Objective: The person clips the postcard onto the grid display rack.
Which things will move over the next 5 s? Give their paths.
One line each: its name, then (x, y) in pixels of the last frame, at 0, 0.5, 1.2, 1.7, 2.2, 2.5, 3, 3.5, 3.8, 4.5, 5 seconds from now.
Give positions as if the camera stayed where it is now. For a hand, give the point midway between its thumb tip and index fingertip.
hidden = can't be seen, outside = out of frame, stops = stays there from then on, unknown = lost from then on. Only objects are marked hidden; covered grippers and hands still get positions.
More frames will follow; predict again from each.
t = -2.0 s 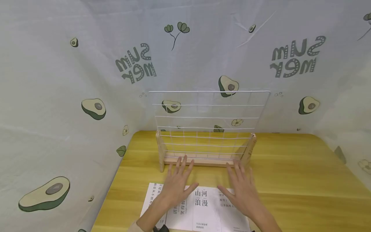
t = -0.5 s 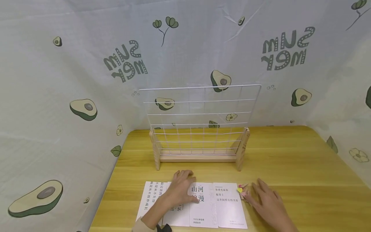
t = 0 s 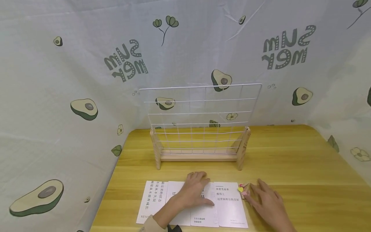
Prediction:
white postcard with three lines of small text: (230, 204) (230, 204) (230, 204) (232, 204) (230, 199) (223, 193) (209, 181) (187, 156) (177, 142) (169, 117) (169, 113)
wooden clip with light pink heart: (245, 193) (245, 193) (245, 193) (248, 191) (254, 187) (253, 185) (249, 183) (240, 180) (233, 179) (225, 176) (211, 165)
left hand: (219, 194) (226, 196) (229, 196) (229, 191) (226, 180) (220, 175) (207, 162) (183, 141) (172, 128) (163, 103) (163, 99)
right hand: (255, 191) (255, 192) (254, 194) (255, 193) (261, 186) (263, 185) (258, 181) (249, 181) (242, 181) (233, 177) (220, 166)

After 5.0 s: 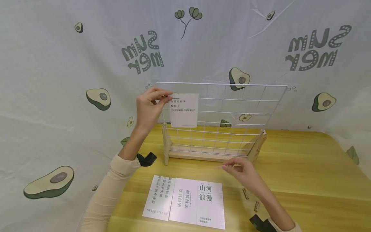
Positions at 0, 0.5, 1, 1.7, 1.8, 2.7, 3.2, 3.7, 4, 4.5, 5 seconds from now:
wooden clip with light pink heart: (222, 166) (217, 140) (208, 107) (203, 96) stops
left hand: (178, 95) (177, 91) (177, 90) (178, 88) (178, 88) (179, 88) (174, 91) (188, 130) (201, 155) (211, 185) (213, 193)
right hand: (231, 168) (227, 140) (220, 107) (213, 95) (211, 95) (210, 93) (224, 99) (240, 130) (248, 153) (261, 178) (265, 188)

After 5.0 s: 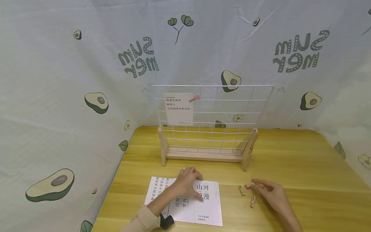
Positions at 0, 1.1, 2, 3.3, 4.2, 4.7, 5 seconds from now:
white postcard with large characters 山河浪漫: (208, 202) (209, 198) (210, 180) (216, 141) (233, 120) (235, 111) (234, 110)
wooden clip with magenta heart: (248, 186) (248, 180) (250, 180) (249, 182) (249, 178) stops
left hand: (210, 192) (212, 182) (207, 165) (215, 127) (232, 105) (238, 98) (238, 95)

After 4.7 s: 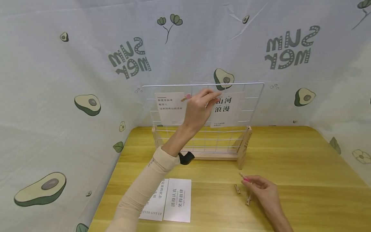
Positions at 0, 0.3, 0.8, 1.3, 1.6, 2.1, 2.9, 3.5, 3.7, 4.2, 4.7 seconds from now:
wooden clip with magenta heart: (243, 177) (241, 176) (249, 136) (254, 101) (252, 96) (247, 96) stops
left hand: (229, 96) (228, 93) (227, 91) (227, 90) (228, 90) (227, 89) (226, 89) (217, 109) (214, 122) (198, 152) (185, 174)
right hand: (251, 182) (249, 179) (259, 140) (268, 107) (265, 101) (259, 98) (258, 99) (266, 114) (261, 129) (249, 162) (244, 183)

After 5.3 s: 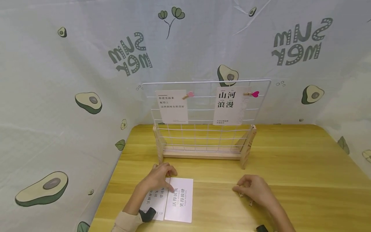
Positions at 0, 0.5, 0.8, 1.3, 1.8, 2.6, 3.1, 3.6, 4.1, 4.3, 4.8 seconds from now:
white postcard reading 活得认真 笑得放肆: (179, 200) (183, 195) (184, 195) (185, 195) (185, 195) (186, 193) (187, 196) (185, 187) (186, 178) (186, 171) (183, 152)
wooden clip with yellow heart: (239, 191) (236, 185) (238, 183) (237, 180) (235, 181) (234, 182) (235, 179) (238, 176) stops
left hand: (182, 185) (183, 183) (182, 184) (182, 184) (183, 186) (187, 186) (187, 186) (183, 172) (180, 164) (178, 160) (172, 154)
right hand: (243, 190) (243, 184) (244, 181) (244, 180) (245, 180) (244, 182) (245, 180) (248, 176) stops

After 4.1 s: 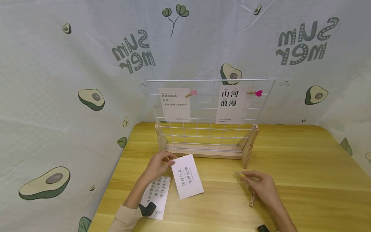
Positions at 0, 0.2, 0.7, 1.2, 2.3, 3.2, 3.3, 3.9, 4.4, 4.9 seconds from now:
white postcard reading 活得认真 笑得放肆: (187, 176) (187, 169) (186, 151) (183, 142) (184, 143) (177, 148) (178, 150) (178, 150) (178, 150) (175, 154)
left hand: (182, 163) (180, 159) (173, 152) (171, 149) (171, 147) (165, 140) (167, 141) (170, 142) stops

